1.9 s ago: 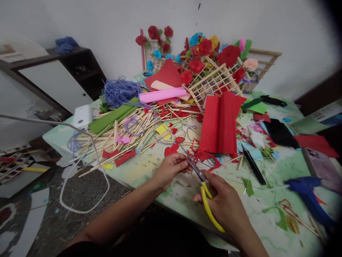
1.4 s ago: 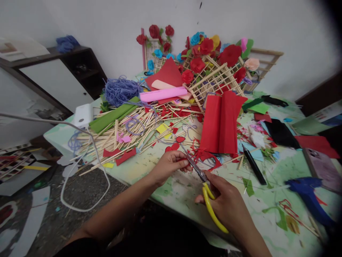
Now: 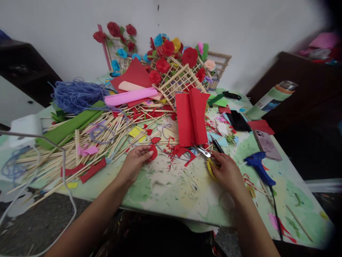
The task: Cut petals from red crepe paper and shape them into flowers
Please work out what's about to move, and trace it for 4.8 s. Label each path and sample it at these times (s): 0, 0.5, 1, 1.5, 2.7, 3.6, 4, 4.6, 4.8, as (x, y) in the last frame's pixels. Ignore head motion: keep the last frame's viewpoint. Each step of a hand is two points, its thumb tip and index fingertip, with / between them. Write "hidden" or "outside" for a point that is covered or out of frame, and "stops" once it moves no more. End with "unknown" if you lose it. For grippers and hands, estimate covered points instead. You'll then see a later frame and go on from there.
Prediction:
stack of red paper petals: (153, 153) (131, 144) (129, 146) (132, 148) (148, 154) (148, 154) (146, 151) (172, 135) (174, 140)
left hand: (154, 152)/(150, 149) (134, 144)/(129, 140) (132, 148)/(129, 142) (134, 150)/(131, 142) (148, 160)/(147, 152) (147, 161)/(145, 154) (148, 157)/(147, 160) (174, 142)/(170, 144) (177, 146)/(172, 148)
right hand: (211, 163)/(211, 151) (210, 161)/(207, 153) (161, 162)/(160, 150) (152, 156)/(152, 157) (147, 157)/(149, 159) (148, 155)/(149, 155) (149, 153)/(150, 155) (172, 139)/(173, 145) (175, 143)/(177, 149)

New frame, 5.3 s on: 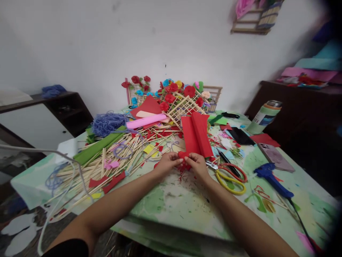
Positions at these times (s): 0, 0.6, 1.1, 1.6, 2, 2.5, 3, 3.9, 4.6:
stack of red paper petals: (183, 155) (173, 148) (165, 141) (164, 141) (163, 140) (166, 143) (170, 147) stops
left hand: (185, 160)/(183, 160) (175, 152)/(175, 150) (168, 145)/(167, 144) (168, 145)/(167, 143) (167, 143)/(165, 142) (170, 146)/(169, 144) (173, 151)/(172, 149) stops
right hand: (184, 157)/(184, 162) (181, 156)/(180, 158) (165, 163)/(160, 162) (165, 162)/(162, 163) (164, 156)/(165, 157) (171, 146)/(169, 145) (176, 149)/(173, 142) (176, 145)/(175, 146) (172, 147)/(173, 148)

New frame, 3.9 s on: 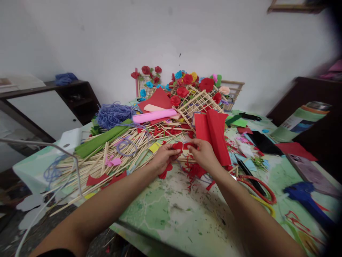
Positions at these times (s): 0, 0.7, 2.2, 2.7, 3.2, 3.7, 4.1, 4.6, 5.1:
red crepe paper petal: hidden hidden hidden (186, 157) (185, 169) stops
left hand: (182, 151)/(180, 148) (184, 153)/(182, 149) (182, 148)/(181, 151) (179, 145)/(179, 147) (187, 155)/(184, 157) (183, 149)/(183, 153) (184, 152)/(183, 153) (180, 147)/(177, 147) (180, 145)/(178, 147)
right hand: (188, 147)/(186, 149) (183, 149)/(183, 150) (182, 149)/(181, 149) (186, 159)/(189, 163) (186, 149)/(182, 145) (187, 144)/(189, 145) (184, 145)/(187, 147) (192, 140)/(194, 142) (184, 146)/(187, 147)

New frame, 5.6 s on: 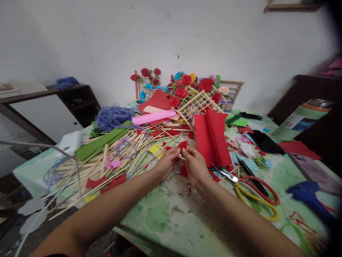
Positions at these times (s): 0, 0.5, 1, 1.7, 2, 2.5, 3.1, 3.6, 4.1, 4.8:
stack of red paper petals: (182, 146) (182, 144) (177, 146) (186, 153) (185, 152) (186, 148) (180, 151) stops
left hand: (182, 149)/(184, 151) (181, 148)/(182, 144) (179, 143)/(178, 145) (187, 155)/(185, 155) (187, 154)/(183, 154) (184, 155)/(184, 150) (184, 153)/(182, 154) (180, 146)/(181, 152) (184, 151)/(184, 151) (186, 155)/(186, 149)
right hand: (182, 148)/(185, 150) (183, 147)/(187, 149) (187, 144)/(190, 144) (190, 149)/(185, 151) (187, 147)/(184, 145) (187, 149)/(185, 149) (187, 151)/(186, 154) (182, 154)/(184, 156) (186, 149)/(183, 145) (185, 152)/(185, 153)

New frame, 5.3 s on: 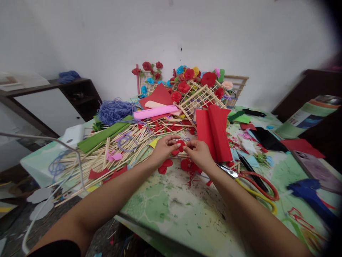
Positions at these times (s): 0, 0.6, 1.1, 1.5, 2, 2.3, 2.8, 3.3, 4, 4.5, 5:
stack of red paper petals: (180, 145) (182, 144) (183, 144) (180, 140) (183, 142) (182, 141) (185, 147) (185, 143) (172, 133) stops
red crepe paper petal: (185, 165) (185, 165) (185, 165) (185, 165) (185, 165) (185, 165) (185, 165) (185, 165) (185, 165) (185, 165) (189, 157)
left hand: (183, 144)/(181, 138) (185, 146)/(184, 142) (186, 146)/(182, 148) (182, 141)/(180, 143) (187, 149)/(185, 148) (185, 147)/(184, 146) (186, 149)/(184, 150) (184, 146)/(182, 146) (174, 137)/(172, 136) stops
right hand: (183, 147)/(183, 150) (184, 144)/(186, 149) (184, 143)/(186, 149) (191, 140)/(190, 145) (184, 145)/(184, 149) (185, 143)/(184, 149) (186, 142)/(186, 143) (190, 138)/(191, 139) (176, 162)/(177, 164) (175, 161)/(174, 163) (164, 170)/(163, 172)

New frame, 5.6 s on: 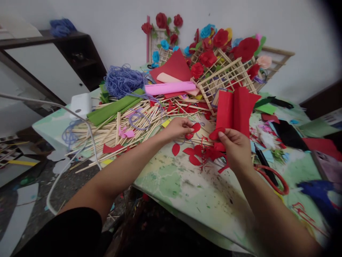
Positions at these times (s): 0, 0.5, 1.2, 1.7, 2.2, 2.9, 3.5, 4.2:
stack of red paper petals: (196, 128) (195, 139) (199, 141) stops
red crepe paper petal: (216, 135) (214, 155) (203, 169) (206, 164) (207, 163) (205, 161) stops
left hand: (195, 131)/(194, 130) (188, 139)/(191, 135) (193, 152)/(190, 150) (208, 160)/(201, 155) (212, 166)/(204, 150) (207, 159)/(200, 146) (197, 156)/(198, 157) (207, 165)/(203, 168)
right hand: (217, 133)/(213, 135) (212, 153)/(209, 156) (205, 167)/(205, 166) (208, 163)/(208, 164) (207, 162)/(209, 165) (207, 162)/(206, 162) (211, 161)/(210, 165) (208, 163)/(207, 162)

